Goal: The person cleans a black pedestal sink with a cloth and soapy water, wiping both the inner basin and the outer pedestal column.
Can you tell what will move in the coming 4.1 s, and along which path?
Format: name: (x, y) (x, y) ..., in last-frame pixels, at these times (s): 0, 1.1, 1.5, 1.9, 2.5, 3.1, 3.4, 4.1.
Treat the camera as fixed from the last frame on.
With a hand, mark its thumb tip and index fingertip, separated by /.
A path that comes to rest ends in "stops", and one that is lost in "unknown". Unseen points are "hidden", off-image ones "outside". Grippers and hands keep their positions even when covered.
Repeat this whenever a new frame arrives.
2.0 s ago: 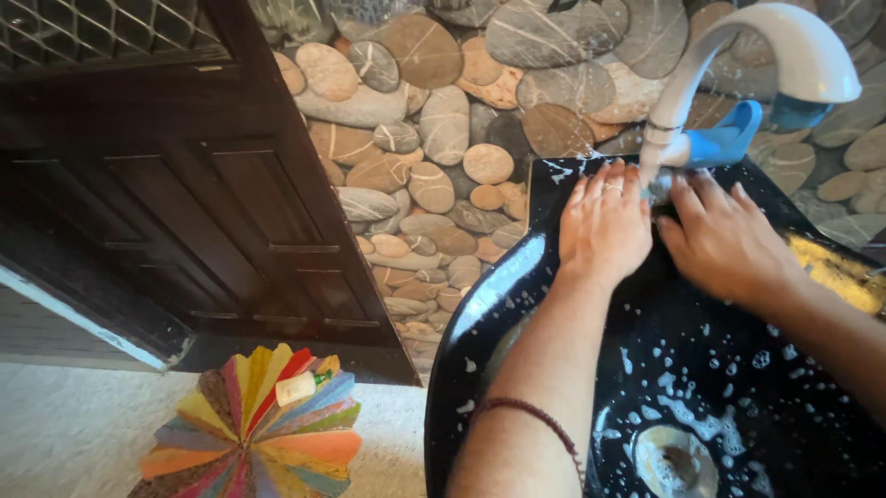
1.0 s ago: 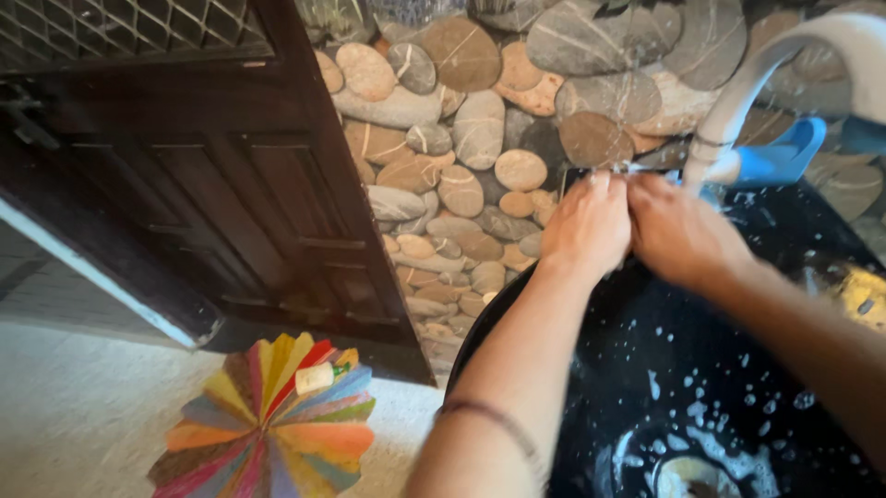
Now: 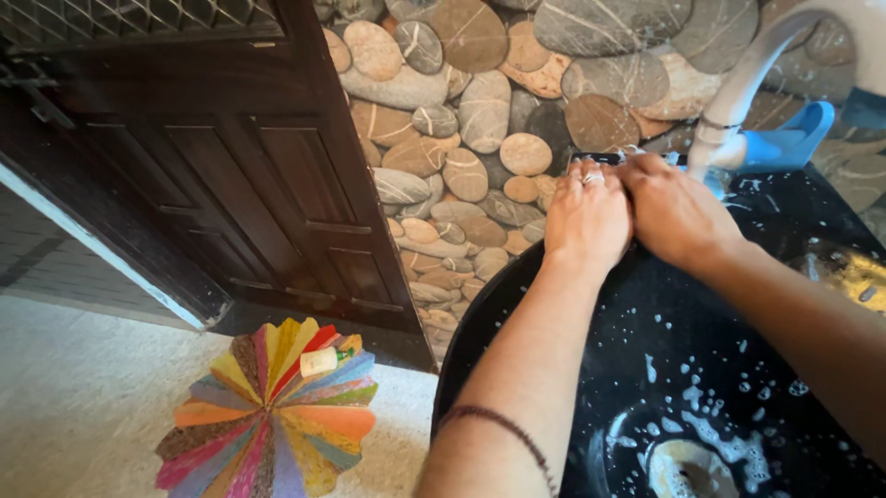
small grey-blue scrubbing cloth: (623, 155) (746, 204) (775, 231) (720, 285) (743, 323) (721, 327) (724, 322) (742, 328)
left hand: (611, 187)/(598, 162) (721, 265)/(732, 214) (738, 293)/(752, 244) (693, 335)/(703, 293) (707, 331)/(711, 320) (683, 327)/(692, 316) (691, 330)/(702, 320) (705, 350)/(714, 317)
right hand: (634, 198)/(614, 174) (737, 272)/(758, 207) (765, 288)/(803, 228) (714, 348)/(722, 283) (772, 347)/(753, 325) (735, 350)/(739, 346) (734, 338)/(740, 330) (736, 346)/(751, 325)

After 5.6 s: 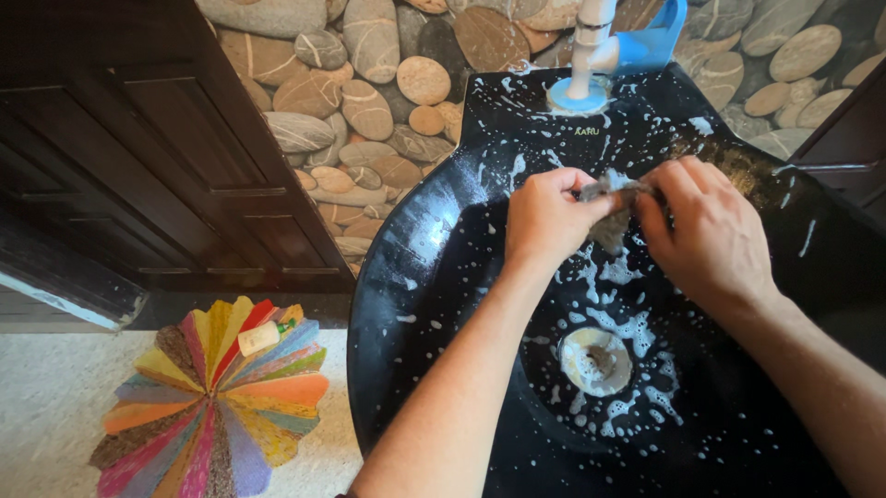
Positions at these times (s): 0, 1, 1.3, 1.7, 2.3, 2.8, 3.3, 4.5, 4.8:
small grey-blue scrubbing cloth: (613, 205) (627, 188) (646, 169) (616, 174) (670, 150) (623, 165) (694, 143) (674, 159) (609, 178)
left hand: (617, 198)/(598, 201) (613, 242)/(622, 214) (593, 230)/(603, 170) (614, 226)/(632, 177) (596, 222)/(603, 168) (599, 226)/(618, 177) (595, 233)/(616, 178) (596, 228)/(605, 170) (566, 208)/(557, 170)
right hand: (643, 200)/(656, 192) (641, 241)/(623, 197) (618, 240)/(629, 177) (626, 257)/(616, 196) (624, 231)/(651, 164) (623, 258)/(609, 204) (637, 214)/(682, 147) (620, 238)/(646, 166) (585, 253)/(592, 189)

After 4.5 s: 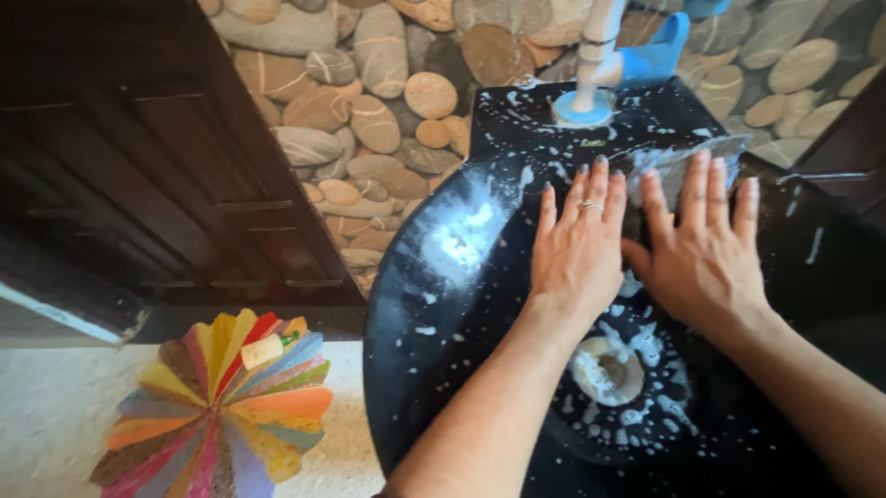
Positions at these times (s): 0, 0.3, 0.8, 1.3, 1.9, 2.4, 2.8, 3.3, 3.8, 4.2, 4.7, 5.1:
small grey-blue scrubbing cloth: (681, 165) (616, 184) (573, 196) (556, 205) (537, 215) (569, 200) (742, 195) (817, 234) (778, 239) (783, 238) (764, 256) (811, 323)
left hand: (605, 233)/(613, 176) (574, 214)/(564, 177) (551, 212)/(513, 173) (530, 212)/(491, 173) (541, 239)/(493, 180) (539, 259)/(522, 210) (631, 302)/(654, 243) (754, 309)/(747, 261) (724, 317)/(723, 249) (712, 312)/(720, 247) (728, 351)/(742, 252) (787, 419)/(768, 324)
right hand: (629, 243)/(654, 172) (594, 259)/(600, 195) (532, 252)/(550, 187) (520, 296)/(512, 247) (514, 295)/(505, 230) (556, 264)/(543, 205) (669, 271)/(715, 206) (777, 321)/(762, 255) (761, 318)/(753, 259) (760, 314)/(759, 249) (749, 342)/(731, 280) (793, 414)/(768, 372)

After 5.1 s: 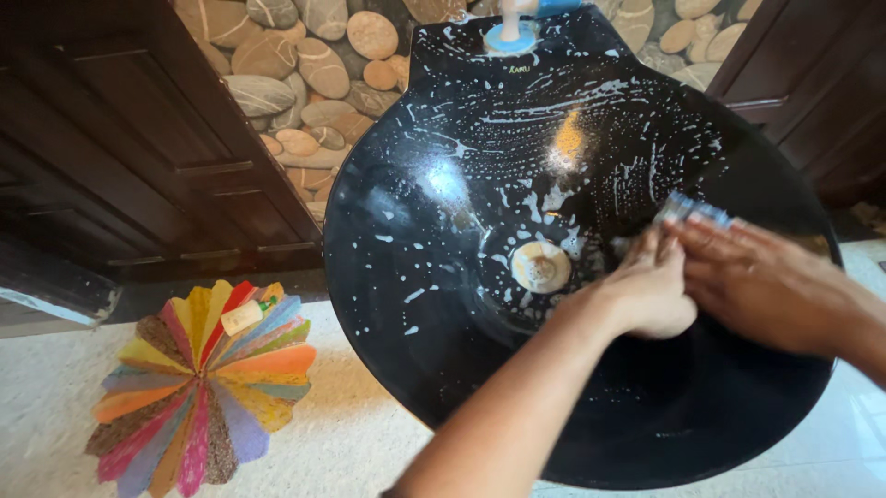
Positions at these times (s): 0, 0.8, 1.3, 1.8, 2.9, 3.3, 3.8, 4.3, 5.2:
small grey-blue scrubbing cloth: (688, 216) (637, 320) (621, 341) (506, 377) (397, 335) (370, 262) (398, 218) (453, 228) (527, 241)
left hand: (674, 299)/(662, 227) (621, 390)/(602, 319) (619, 422)/(593, 346) (526, 444)/(518, 395) (417, 413)/(405, 346) (379, 317)/(362, 271) (401, 287)/(407, 230) (535, 310)/(531, 286) (550, 262)/(541, 232)
right hand: (674, 291)/(655, 261) (640, 385)/(614, 329) (649, 393)/(615, 348) (532, 445)/(531, 402) (429, 399)/(434, 335) (393, 369)/(371, 280) (411, 316)/(441, 222) (516, 350)/(530, 324) (543, 325)/(539, 306)

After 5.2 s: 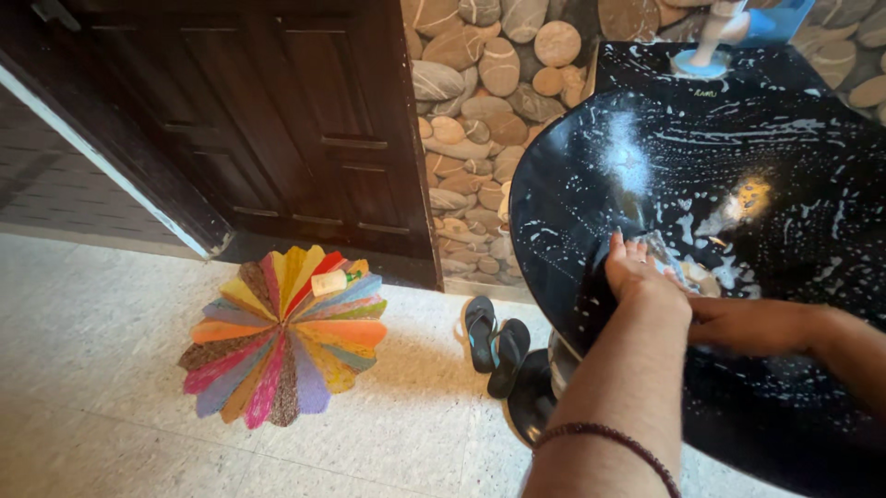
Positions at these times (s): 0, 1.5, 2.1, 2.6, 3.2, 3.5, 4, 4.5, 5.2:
small grey-blue scrubbing cloth: (662, 256) (706, 307) (704, 291) (735, 247) (729, 230) (731, 235) (653, 237) (686, 237) (632, 231)
left hand: (685, 280)/(673, 251) (689, 338)/(682, 311) (683, 284)/(682, 281) (653, 273)/(640, 251) (655, 284)/(660, 238) (658, 289)/(669, 245) (656, 281)/(658, 237) (654, 280)/(654, 229) (653, 275)/(651, 233)
right hand: (672, 337)/(660, 321) (716, 315)/(722, 303) (688, 310)/(694, 298) (688, 294)/(723, 259) (684, 271)/(749, 235) (679, 274)/(704, 244) (657, 289)/(639, 252) (670, 282)/(673, 238) (658, 298)/(649, 271)

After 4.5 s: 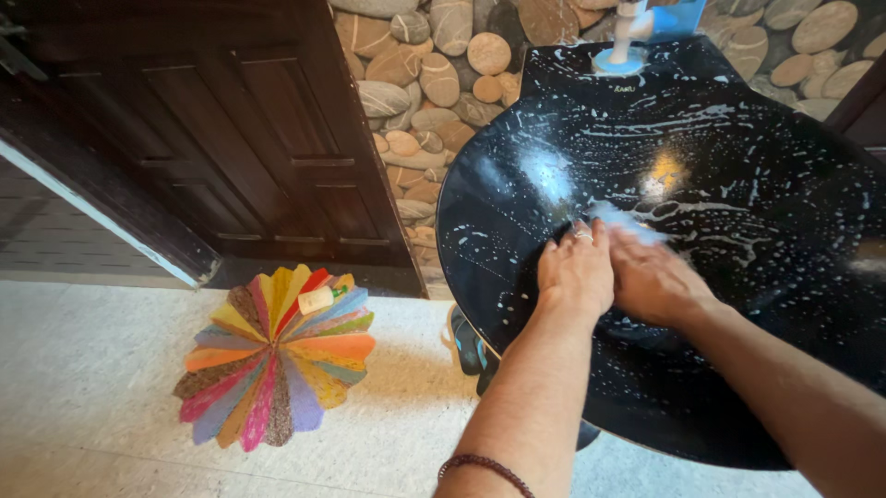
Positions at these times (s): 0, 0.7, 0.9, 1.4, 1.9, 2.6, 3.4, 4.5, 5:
small grey-blue scrubbing cloth: (623, 224) (574, 222) (613, 223) (606, 224) (606, 225) (572, 225) hidden (794, 360) (620, 347)
left hand: (595, 268)/(592, 219) (594, 263)/(591, 223) (595, 260)/(593, 227) (596, 262)/(593, 229) (594, 265)/(590, 233) (592, 259)/(587, 230) (631, 311)/(626, 309) (819, 455)/(757, 370) (645, 469)/(620, 358)
right hand: (611, 268)/(612, 226) (601, 285)/(595, 260) (596, 271)/(594, 231) (599, 274)/(590, 241) (600, 276)/(582, 240) (587, 285)/(581, 253) (641, 322)/(632, 310) (796, 426)/(764, 368) (646, 398)/(634, 357)

